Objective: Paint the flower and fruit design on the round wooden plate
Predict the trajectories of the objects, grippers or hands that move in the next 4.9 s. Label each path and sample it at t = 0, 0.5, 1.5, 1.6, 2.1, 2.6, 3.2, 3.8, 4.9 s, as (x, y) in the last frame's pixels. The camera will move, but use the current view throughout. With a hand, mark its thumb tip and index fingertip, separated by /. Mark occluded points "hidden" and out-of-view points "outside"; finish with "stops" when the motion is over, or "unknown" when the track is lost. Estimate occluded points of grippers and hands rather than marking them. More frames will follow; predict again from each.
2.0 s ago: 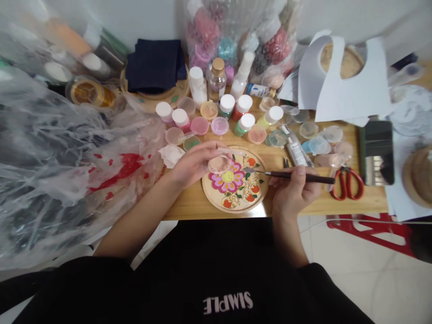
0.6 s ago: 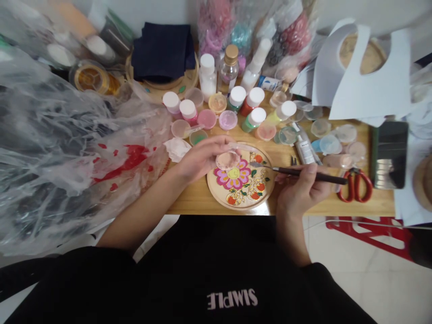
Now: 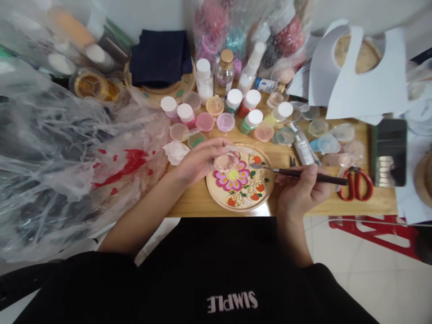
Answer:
palette knife with dark wooden handle: (298, 174) (299, 174) (298, 173) (297, 173) (297, 173) (297, 173) (311, 176) (303, 175) (301, 176)
right hand: (315, 163)/(298, 174) (318, 164)/(297, 174) (315, 164)/(297, 173) (314, 164)/(296, 173) (312, 164)/(296, 173) (313, 165)/(295, 173) (334, 168)/(305, 176) (323, 166)/(298, 173) (323, 168)/(297, 173)

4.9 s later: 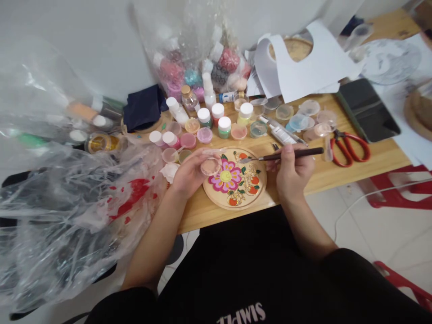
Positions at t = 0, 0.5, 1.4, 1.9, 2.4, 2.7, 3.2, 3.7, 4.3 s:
palette knife with dark wooden handle: (281, 157) (281, 157) (289, 155) (286, 156) (290, 157) (285, 175) (275, 182) (251, 181) (258, 181)
right hand: (291, 143)/(279, 155) (290, 143)/(279, 156) (296, 144)/(284, 155) (290, 144)/(280, 155) (298, 146)/(285, 158) (289, 170)/(278, 170) (270, 181)/(263, 177) (240, 178)/(235, 177) (248, 178)/(243, 174)

